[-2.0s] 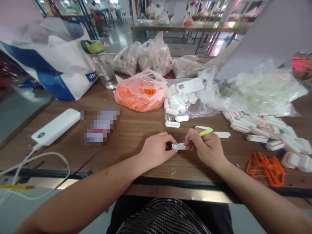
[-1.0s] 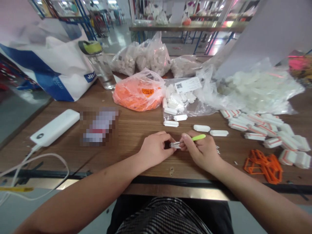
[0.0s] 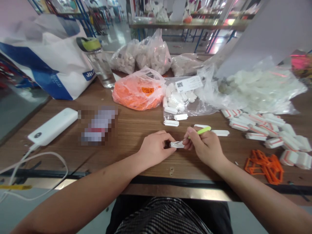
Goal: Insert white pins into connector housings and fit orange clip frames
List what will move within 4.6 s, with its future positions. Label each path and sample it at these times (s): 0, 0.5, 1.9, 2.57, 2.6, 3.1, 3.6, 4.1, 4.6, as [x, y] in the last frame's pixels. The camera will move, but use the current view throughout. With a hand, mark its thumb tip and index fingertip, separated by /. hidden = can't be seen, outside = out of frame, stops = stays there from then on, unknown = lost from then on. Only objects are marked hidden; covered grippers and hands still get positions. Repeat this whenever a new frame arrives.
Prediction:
green-handled pick tool: [198, 133] [198, 132] [198, 134] [202, 134] [202, 134] [197, 136] [206, 129] [201, 130] [202, 131]
right hand: [187, 128]/[184, 140] [187, 127]/[184, 139] [187, 129]/[185, 141] [190, 129]/[187, 141] [190, 129]/[186, 141] [185, 133]/[185, 145] [194, 124]/[190, 138] [191, 125]/[187, 137] [192, 125]/[188, 138]

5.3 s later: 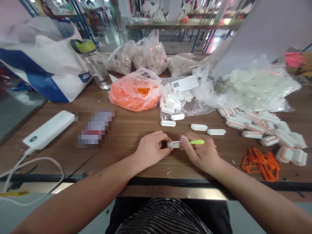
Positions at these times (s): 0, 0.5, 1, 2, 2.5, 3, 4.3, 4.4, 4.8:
green-handled pick tool: [192, 142] [200, 130] [197, 132] [200, 132] [197, 134] [200, 134] [201, 131] [200, 131] [198, 138]
right hand: [182, 137]/[184, 148] [189, 125]/[185, 137] [186, 128]/[184, 140] [190, 126]/[186, 140] [186, 129]/[185, 142] [189, 128]/[185, 140] [190, 125]/[187, 139] [189, 127]/[186, 140] [188, 132]/[186, 144]

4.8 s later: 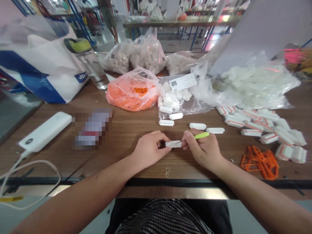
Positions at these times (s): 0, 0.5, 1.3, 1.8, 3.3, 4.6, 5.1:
green-handled pick tool: [196, 137] [201, 130] [197, 132] [199, 128] [200, 128] [200, 128] [195, 132]
right hand: [186, 132]/[185, 144] [188, 125]/[186, 138] [186, 127]/[185, 140] [187, 122]/[186, 135] [188, 123]/[186, 135] [188, 124]/[186, 137] [184, 128]/[185, 141]

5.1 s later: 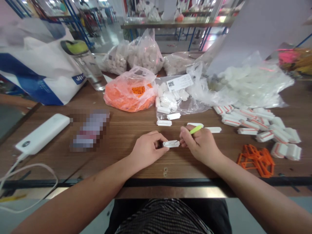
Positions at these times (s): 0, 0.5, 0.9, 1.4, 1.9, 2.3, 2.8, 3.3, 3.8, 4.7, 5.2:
green-handled pick tool: [192, 132] [198, 129] [197, 128] [200, 128] [197, 130] [192, 135] [199, 129] [196, 129] [196, 131] [199, 129] [196, 128]
right hand: [180, 128]/[182, 141] [186, 124]/[185, 137] [184, 123]/[184, 136] [187, 124]/[185, 137] [185, 124]/[184, 138] [182, 130]/[183, 142] [186, 124]/[185, 137] stops

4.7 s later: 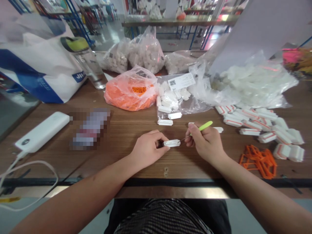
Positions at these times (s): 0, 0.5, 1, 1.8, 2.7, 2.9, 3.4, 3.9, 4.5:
green-handled pick tool: [200, 129] [198, 128] [195, 132] [201, 127] [203, 128] [202, 128] [195, 131] [202, 128] [198, 128]

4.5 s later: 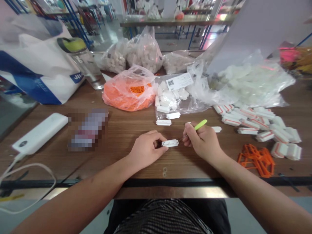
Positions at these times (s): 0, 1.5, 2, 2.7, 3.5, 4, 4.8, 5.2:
green-handled pick tool: [196, 128] [197, 125] [190, 134] [196, 126] [196, 127] [196, 124] [186, 132] [186, 132]
white connector housing: [170, 143] [170, 143] [170, 143] [170, 143] [170, 143] [169, 143] [167, 138] [166, 137]
left hand: [166, 147]/[167, 145] [165, 147]/[166, 144] [165, 147]/[166, 144] [165, 147]/[166, 145] [166, 147]/[167, 145] [164, 147]/[165, 145] [169, 142]/[170, 138] [168, 141]/[168, 136]
right hand: [184, 124]/[184, 137] [184, 120]/[185, 133] [180, 130]/[183, 142] [184, 121]/[185, 134] [183, 122]/[185, 135] [187, 122]/[185, 128] [248, 139]/[247, 142] [255, 150]/[253, 154]

